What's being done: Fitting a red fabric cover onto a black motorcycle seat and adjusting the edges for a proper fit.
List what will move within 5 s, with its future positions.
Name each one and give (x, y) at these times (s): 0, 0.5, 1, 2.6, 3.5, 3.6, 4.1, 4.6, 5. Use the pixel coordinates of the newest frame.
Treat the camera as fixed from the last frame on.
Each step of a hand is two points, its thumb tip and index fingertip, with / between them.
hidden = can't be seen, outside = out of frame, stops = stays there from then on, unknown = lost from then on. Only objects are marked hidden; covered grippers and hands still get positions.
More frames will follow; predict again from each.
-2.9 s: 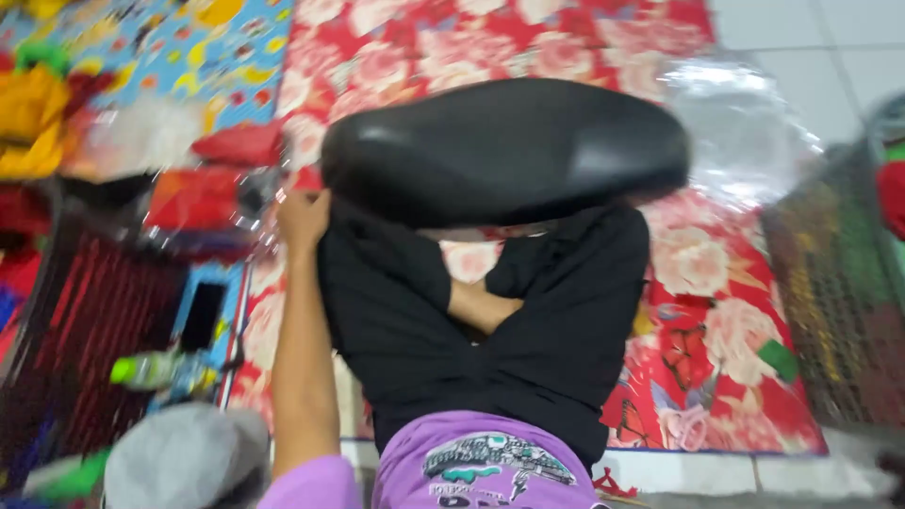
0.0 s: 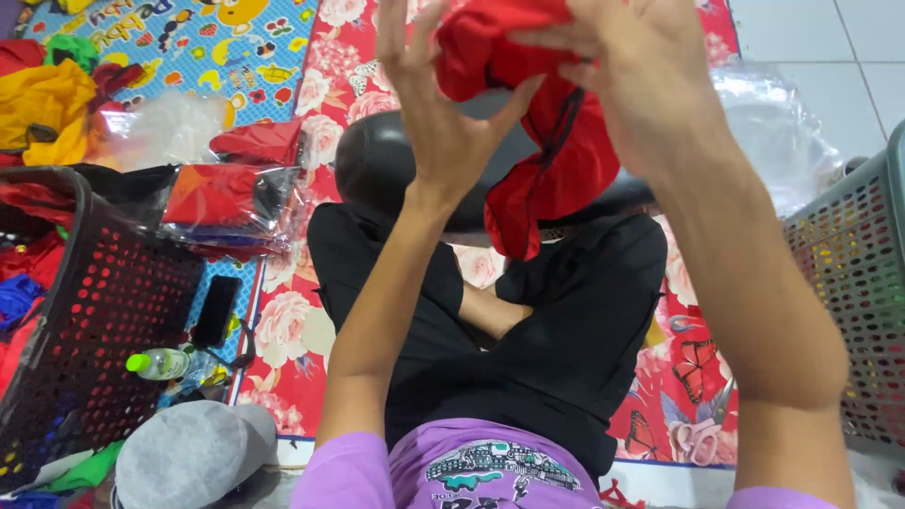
red fabric seat cover with black trim: (544, 113) (464, 139) (381, 179) (533, 100) (548, 94) (523, 131) (505, 248) (510, 261) (495, 228)
right hand: outside (544, 116)/(567, 91) (542, 160)/(552, 147) unknown

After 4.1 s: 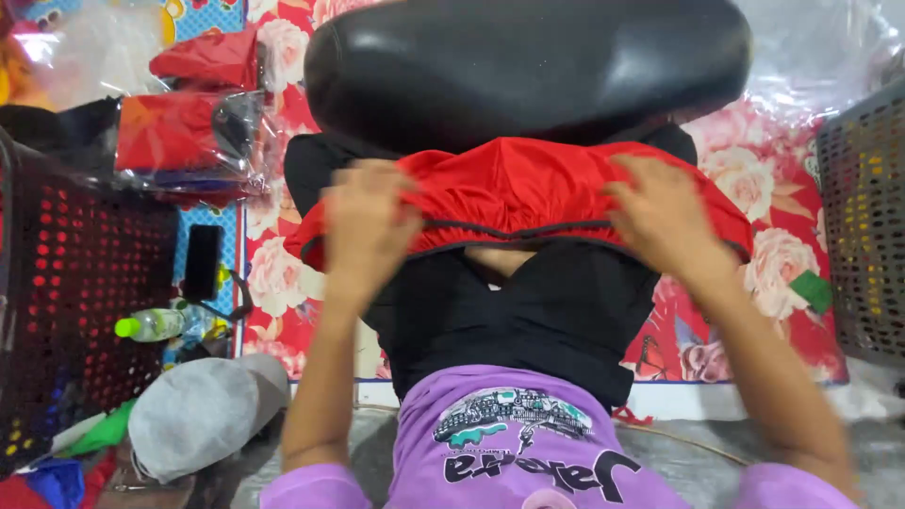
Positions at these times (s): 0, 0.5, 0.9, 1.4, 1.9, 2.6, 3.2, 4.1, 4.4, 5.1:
red fabric seat cover with black trim: (512, 191) (517, 203) (506, 183) (513, 207) (466, 246) (462, 213) (502, 190) (498, 184) (505, 192) (501, 192)
left hand: (410, 219)/(403, 191) (495, 221)/(494, 209) (511, 135)/(506, 93) (492, 113)/(464, 136) (446, 118)/(424, 182) (424, 132)/(422, 156) (457, 150)/(458, 117) (395, 123)/(400, 143) (457, 137)/(461, 127) (457, 133)/(454, 120)
right hand: (624, 221)/(618, 196) (535, 217)/(532, 212) (539, 101)/(536, 96) (505, 140)/(522, 131) (502, 169)/(490, 178) (507, 134)/(500, 155) (574, 113)/(587, 132) (626, 93)/(623, 114) (569, 119)/(566, 112) (548, 132)/(551, 118)

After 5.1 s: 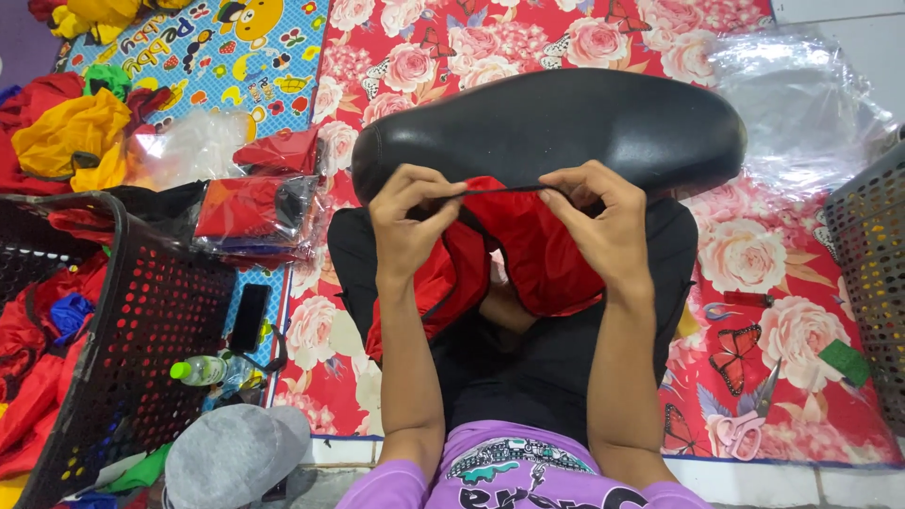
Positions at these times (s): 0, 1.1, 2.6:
red fabric seat cover with black trim: (502, 240) (484, 232) (491, 249)
right hand: (541, 190)/(543, 180) (553, 168)/(546, 175) (548, 190)/(546, 194)

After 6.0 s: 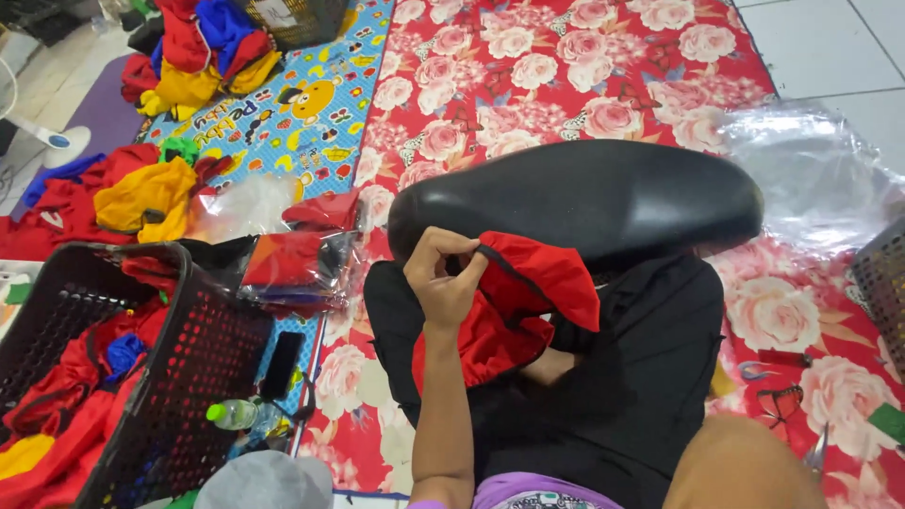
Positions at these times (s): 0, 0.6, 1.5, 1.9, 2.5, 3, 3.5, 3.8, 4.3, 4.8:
red fabric seat cover with black trim: (498, 297) (505, 297) (474, 288) (483, 288) (484, 310) (482, 320) (477, 295) (489, 301) (497, 315) (489, 322)
left hand: (481, 241)/(475, 242) (470, 244)/(465, 246) (465, 245)/(456, 257) (477, 239)/(475, 239) (486, 260)/(484, 249) (510, 263)/(504, 247) (457, 247)/(456, 254) (447, 254)/(441, 263) (479, 261)/(481, 255) (481, 269)/(479, 256)

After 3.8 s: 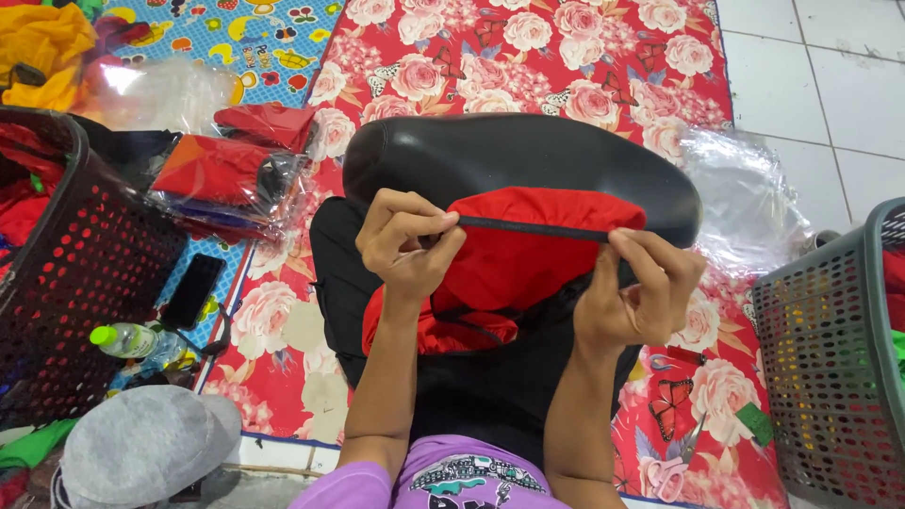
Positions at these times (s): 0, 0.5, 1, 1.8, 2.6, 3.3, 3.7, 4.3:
red fabric seat cover with black trim: (498, 269) (496, 284) (487, 290) (507, 288) (521, 275) (501, 289) (513, 275) (509, 269)
left hand: (456, 207)/(455, 216) (489, 222)/(495, 216) (491, 231)/(493, 216) (509, 232)/(518, 224) (454, 196)/(457, 194) (475, 210)/(478, 225) (472, 199)/(502, 202) (492, 206)/(494, 209)
right hand: (614, 225)/(612, 233) (570, 227)/(565, 222) (551, 249)/(548, 247) (561, 216)/(555, 221) (624, 218)/(625, 226) (574, 235)/(562, 256) (588, 218)/(586, 219) (570, 210)/(567, 218)

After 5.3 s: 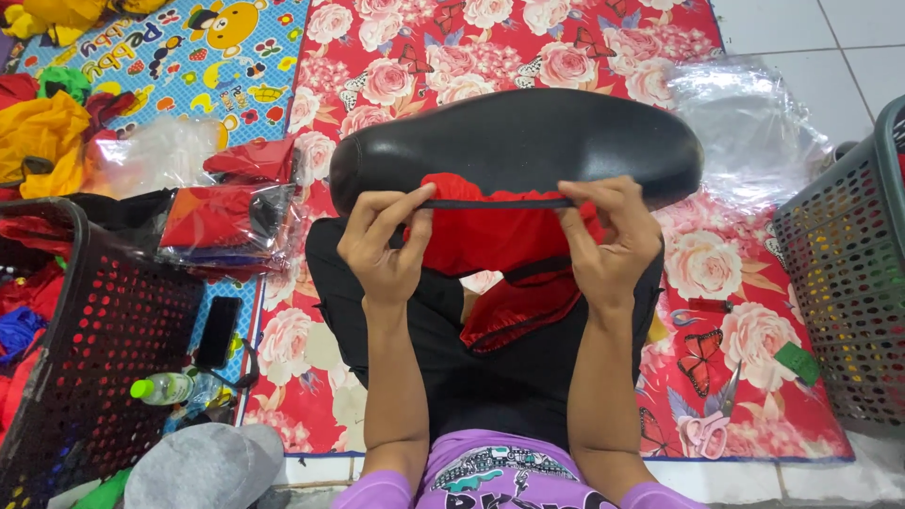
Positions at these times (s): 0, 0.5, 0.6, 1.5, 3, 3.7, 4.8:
red fabric seat cover with black trim: (502, 252) (488, 276) (488, 276) (480, 257) (474, 277) (497, 271) (494, 240)
left hand: (422, 199)/(422, 186) (421, 214)/(431, 235) (437, 220)/(439, 227) (437, 196)/(431, 194) (422, 213)/(423, 232) (489, 233)/(488, 196) (420, 192)/(424, 193)
right hand: (562, 189)/(569, 186) (553, 216)/(552, 237) (542, 219)/(541, 229) (499, 206)/(494, 207) (530, 220)/(524, 233) (529, 204)/(517, 198) (588, 187)/(580, 186)

